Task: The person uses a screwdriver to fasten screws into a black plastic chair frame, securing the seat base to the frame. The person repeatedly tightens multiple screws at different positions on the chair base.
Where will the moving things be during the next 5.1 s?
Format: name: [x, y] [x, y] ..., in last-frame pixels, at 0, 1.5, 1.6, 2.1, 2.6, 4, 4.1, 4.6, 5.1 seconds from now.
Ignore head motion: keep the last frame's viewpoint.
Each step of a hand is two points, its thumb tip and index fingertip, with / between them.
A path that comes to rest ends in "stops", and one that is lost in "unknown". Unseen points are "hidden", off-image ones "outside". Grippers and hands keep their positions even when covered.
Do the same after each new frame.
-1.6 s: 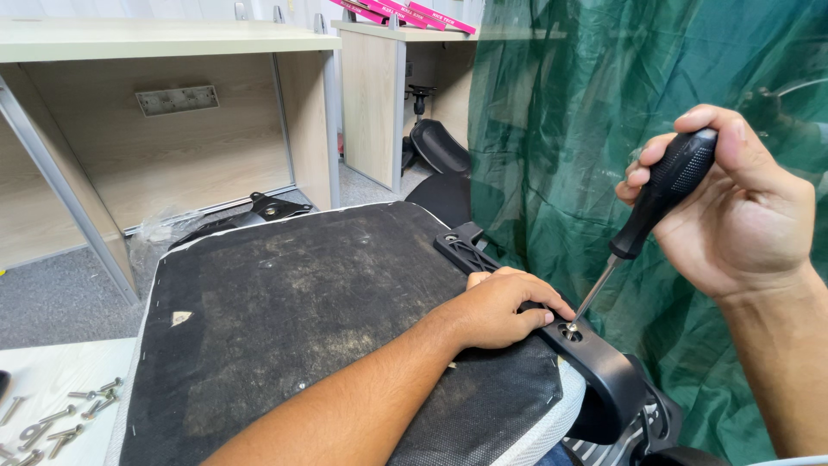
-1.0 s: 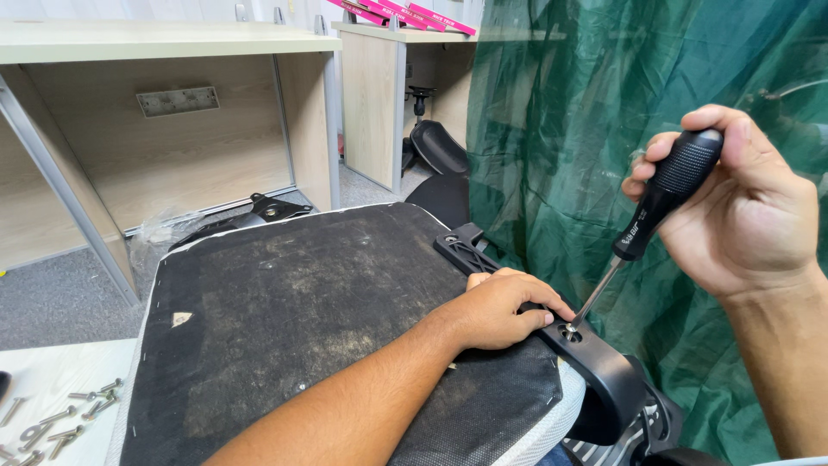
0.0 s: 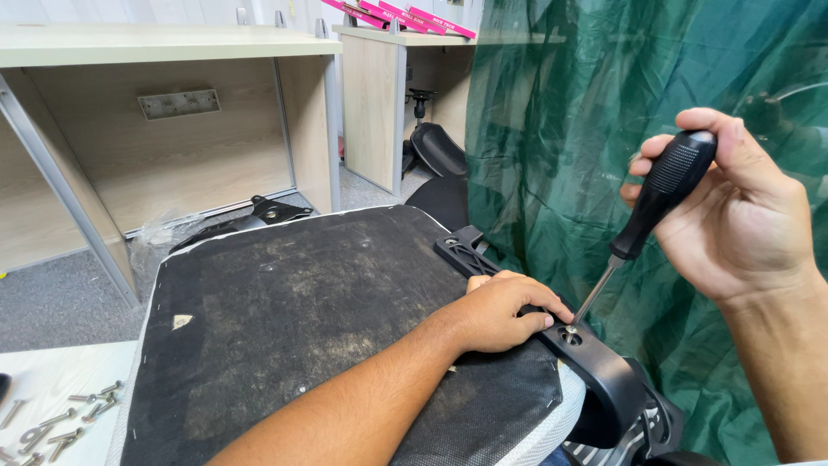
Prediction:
black-handled screwdriver: [643, 223] [642, 222] [643, 222] [645, 222] [642, 222] [657, 223] stops
left hand: [550, 324]/[568, 322] [550, 324]/[571, 324] [550, 324]/[571, 321] [551, 324]/[571, 322] [551, 324]/[571, 323] [583, 337]/[558, 327] [583, 332]/[557, 324] [579, 345]/[577, 320] [582, 344]/[563, 332]
right hand: [740, 123]/[696, 133] [735, 124]/[690, 122] [736, 123]/[690, 122] [734, 124]/[693, 120] [734, 125]/[691, 125] [746, 126]/[715, 136] [744, 124]/[715, 135] [754, 126]/[724, 137] [746, 125]/[716, 136]

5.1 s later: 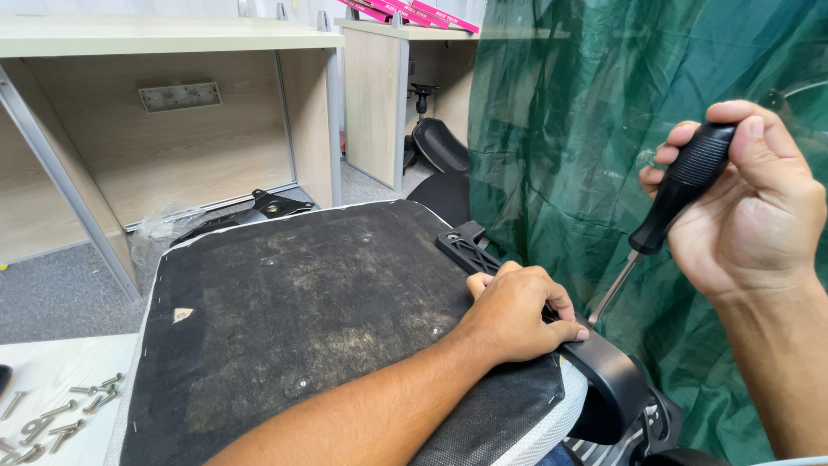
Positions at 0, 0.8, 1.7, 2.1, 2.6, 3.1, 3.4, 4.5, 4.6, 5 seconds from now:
black-handled screwdriver: [662, 217] [643, 226] [640, 229] [639, 228] [639, 228] [636, 230] [637, 231] [627, 230] [631, 226] [644, 216]
left hand: [584, 342]/[565, 331] [576, 335]/[585, 325] [587, 331]/[564, 336] [579, 339]/[581, 318] [580, 337]/[573, 335] [584, 333]/[564, 328] [577, 339]/[564, 326] [577, 339]/[570, 328] stops
right hand: [753, 123]/[723, 134] [716, 126]/[683, 135] [712, 127]/[678, 139] [712, 126]/[680, 138] [711, 128]/[679, 139] [699, 135]/[669, 134] [701, 136]/[670, 135] [644, 169]/[637, 128] [651, 153]/[643, 112] [681, 141]/[678, 103]

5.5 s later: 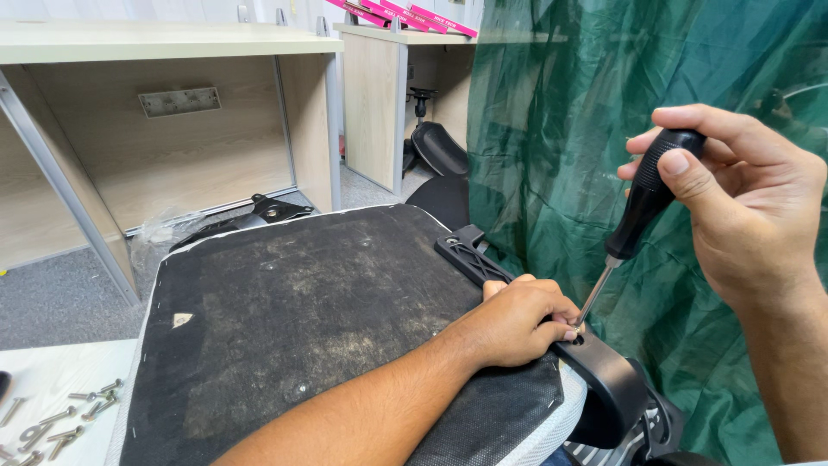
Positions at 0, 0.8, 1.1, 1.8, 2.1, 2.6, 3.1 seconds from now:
right hand: [667, 156]/[663, 117] [679, 156]/[658, 117] [684, 149]/[668, 122] [731, 131]/[686, 119] [728, 129]/[694, 130] [731, 127]/[688, 125] [742, 126]/[705, 124]

